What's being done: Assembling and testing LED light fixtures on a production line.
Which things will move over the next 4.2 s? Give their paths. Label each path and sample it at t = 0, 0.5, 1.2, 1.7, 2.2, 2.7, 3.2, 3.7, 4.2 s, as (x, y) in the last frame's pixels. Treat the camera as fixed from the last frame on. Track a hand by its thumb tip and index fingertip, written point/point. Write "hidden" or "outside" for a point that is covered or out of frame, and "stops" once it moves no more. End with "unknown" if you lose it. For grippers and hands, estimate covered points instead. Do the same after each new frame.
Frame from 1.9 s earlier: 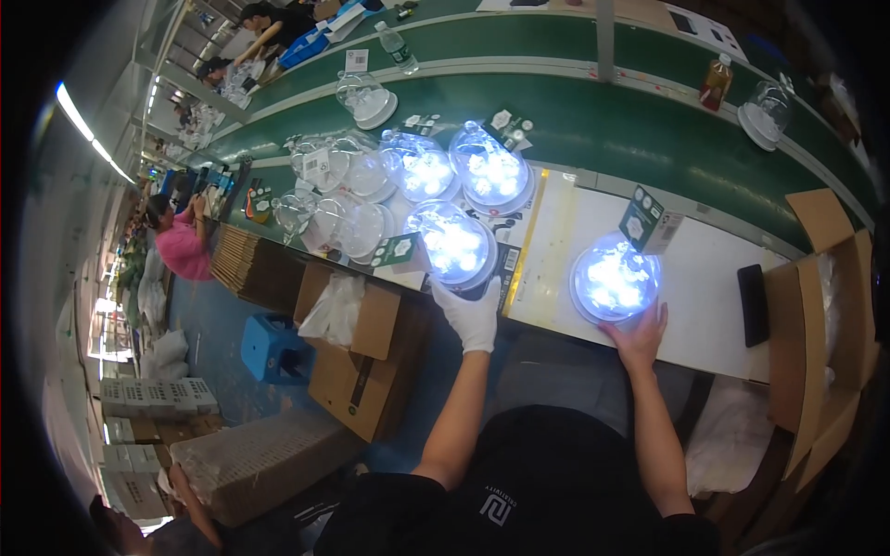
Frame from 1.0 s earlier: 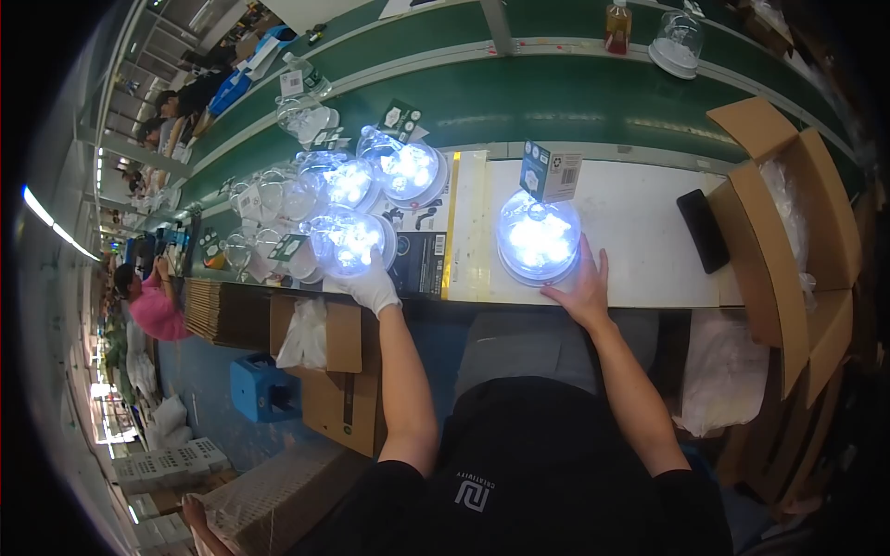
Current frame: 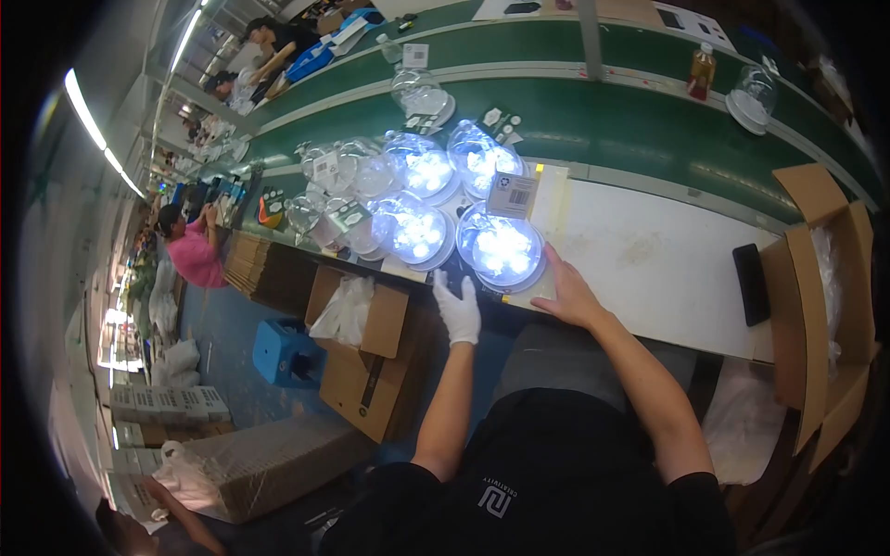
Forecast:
clear dome LED lamp with green tag: (502, 249) (480, 246) (485, 241) stops
left hand: (467, 277)/(436, 268) (506, 269)/(452, 253) (485, 194)/(452, 165) (504, 214)/(502, 188) (541, 269)/(541, 258) (362, 208)/(340, 172) (396, 232)/(365, 213) (315, 210)/(316, 212) (331, 186)/(324, 179)
right hand: (534, 303)/(548, 243) (532, 314)/(536, 265) (582, 295)/(574, 294) stops

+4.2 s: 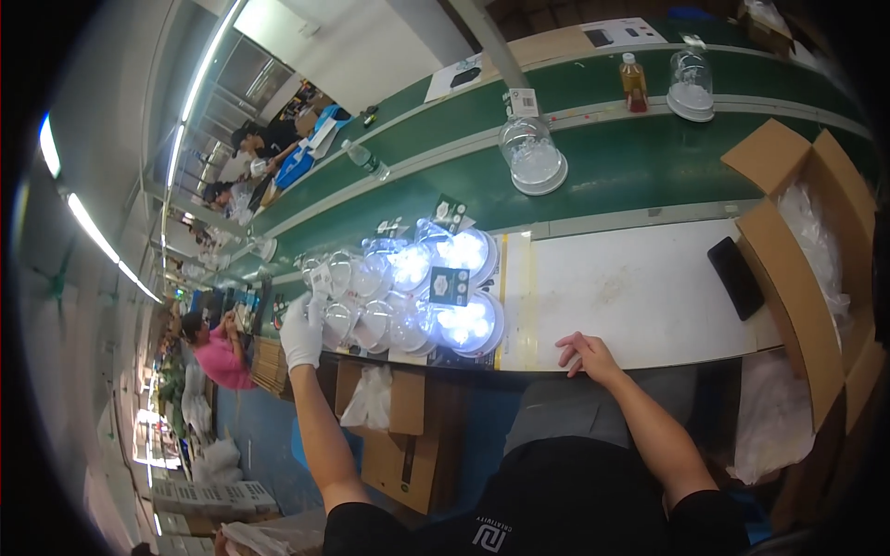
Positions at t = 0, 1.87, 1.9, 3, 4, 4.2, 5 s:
clear dome LED lamp with green tag: (533, 156) (574, 302) (575, 305) (591, 329) (591, 327) stops
left hand: (320, 300)/(315, 294) (577, 306)/(594, 298) (578, 312)/(597, 304) (584, 365)/(594, 357) (611, 330)/(605, 284) (592, 358)/(577, 317) (638, 345)/(647, 316)
right hand: (572, 334)/(558, 347) (630, 295)/(621, 290) (632, 292)/(622, 287) (648, 348)/(651, 326) (611, 376)/(650, 306) (612, 376)/(652, 305) (614, 364)/(657, 303)

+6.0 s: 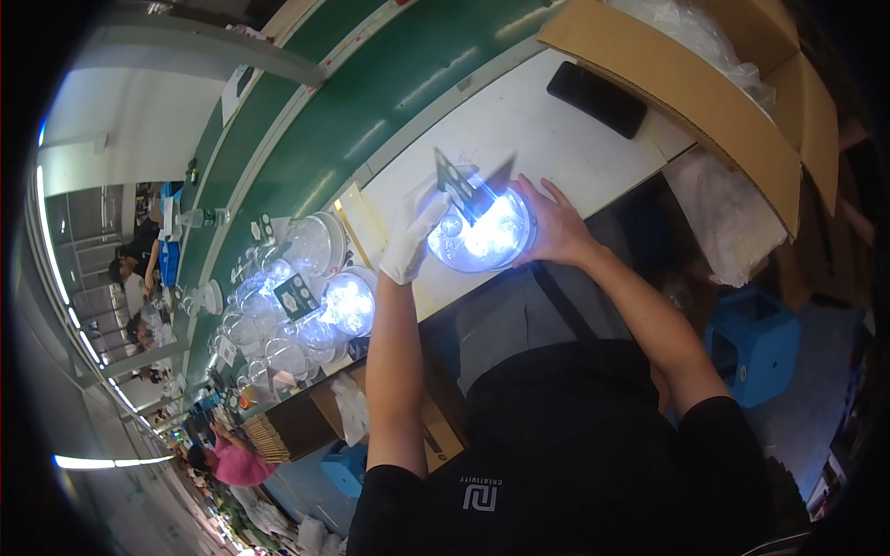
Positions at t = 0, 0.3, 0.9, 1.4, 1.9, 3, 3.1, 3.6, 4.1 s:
left hand: (451, 197)/(466, 173) (468, 177)/(486, 173) (436, 250)/(429, 230) (479, 218)/(442, 183) (498, 286)/(453, 269) (575, 297)/(572, 289) (483, 282)/(492, 282) (461, 193)/(459, 165) (531, 307)/(482, 199)

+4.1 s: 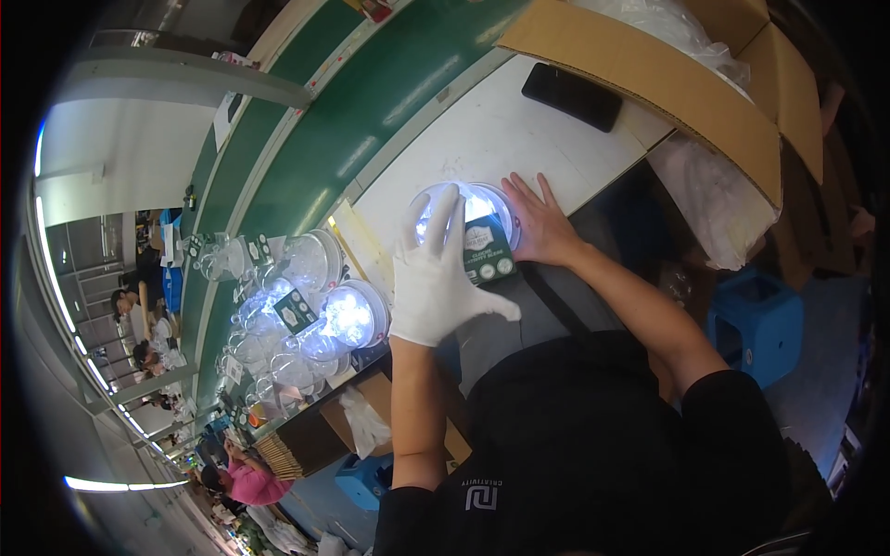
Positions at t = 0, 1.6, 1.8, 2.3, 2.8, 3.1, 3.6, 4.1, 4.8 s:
clear dome LED lamp with green tag: (470, 225) (409, 273) (446, 245) (459, 221) (460, 218) (456, 233) (452, 237) (456, 238) (460, 236)
clear dome LED lamp with green tag: (227, 257) (227, 257) (227, 257) (227, 257) (227, 257) (227, 257) (227, 257) (256, 158) (286, 133)
left hand: (519, 304)/(462, 204) (338, 290)/(346, 271) (362, 253)/(361, 244) (427, 184)/(423, 188) (429, 212)/(409, 192) (427, 256)/(416, 235) (435, 289)/(423, 270) (261, 150)/(239, 142) (264, 131)/(261, 133)
right hand: (501, 263)/(506, 180) (475, 355)/(476, 255) (493, 291)/(498, 228) (496, 263)/(493, 257) (524, 226)/(524, 230) (435, 218)/(421, 195) (420, 256)/(410, 232) (428, 254)/(416, 228) (440, 247)/(428, 216)

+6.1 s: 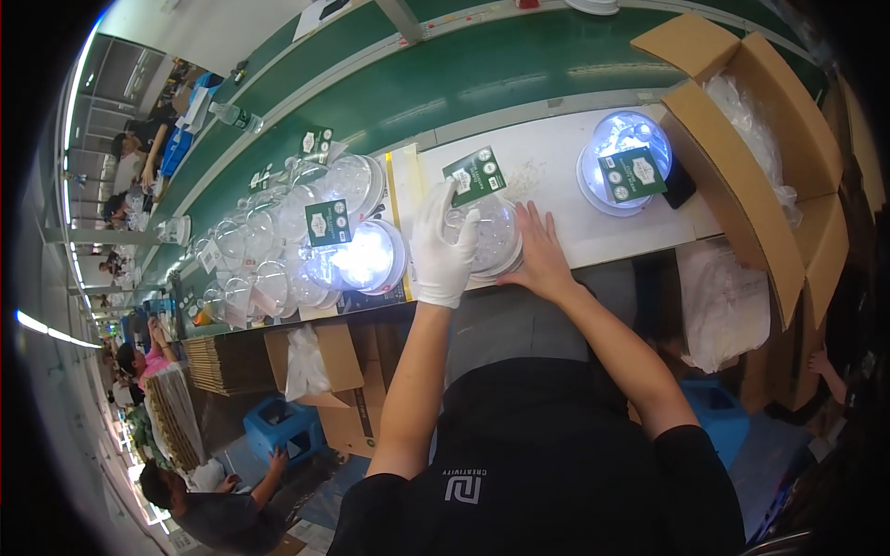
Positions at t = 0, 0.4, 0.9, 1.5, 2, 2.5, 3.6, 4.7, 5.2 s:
clear dome LED lamp with green tag: (481, 236) (477, 239) (485, 242) (473, 240) (461, 236) (461, 237) (466, 254) (481, 230) (464, 223)
left hand: (475, 214)/(450, 182) (455, 244)/(430, 206) (472, 227)/(456, 189) (501, 307)/(501, 270) (518, 235)/(508, 227) (502, 271)/(513, 243) (430, 208)/(481, 201) (472, 225)/(442, 192) (493, 274)/(420, 237)
right hand: (500, 283)/(519, 207) (504, 283)/(523, 204) (502, 285)/(521, 206) (503, 281)/(521, 206) (504, 276)/(519, 208) (502, 262)/(519, 209) (503, 287)/(517, 210) (502, 283)/(513, 210) (499, 281)/(510, 204)

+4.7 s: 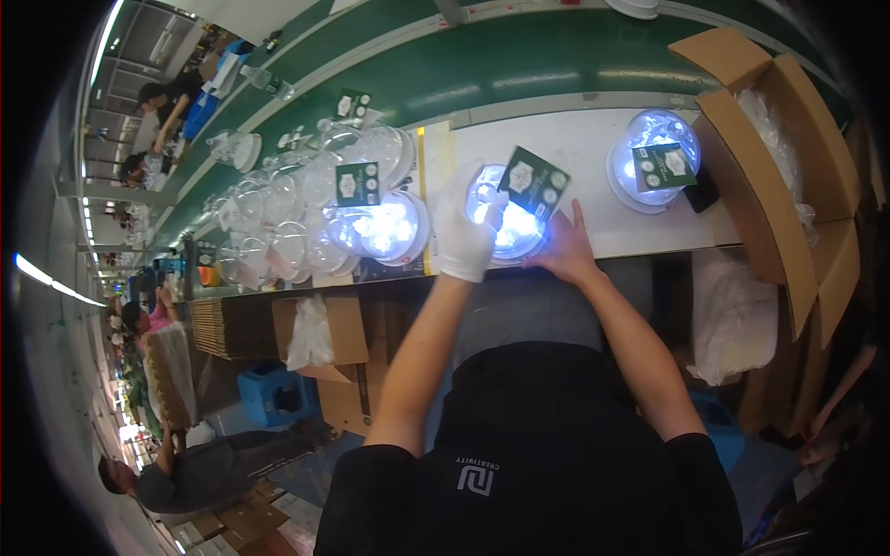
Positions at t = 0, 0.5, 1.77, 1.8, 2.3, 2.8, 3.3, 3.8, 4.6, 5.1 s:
clear dome LED lamp with green tag: (652, 160) (652, 160) (652, 160) (652, 160) (652, 160) (652, 160) (652, 160) (652, 160) (651, 162) (623, 117)
clear dome LED lamp with green tag: (506, 217) (501, 214) (511, 213) (504, 215) (446, 192) (428, 180) (441, 141) (453, 142) stops
left hand: (505, 203)/(479, 167) (519, 255)/(451, 210) (494, 177)/(472, 171) (492, 175)/(472, 168) (376, 160)/(376, 149) (363, 132)/(366, 114) (411, 91)/(408, 87) (425, 96)/(422, 94) (431, 82)/(427, 85) (429, 84)/(427, 84)

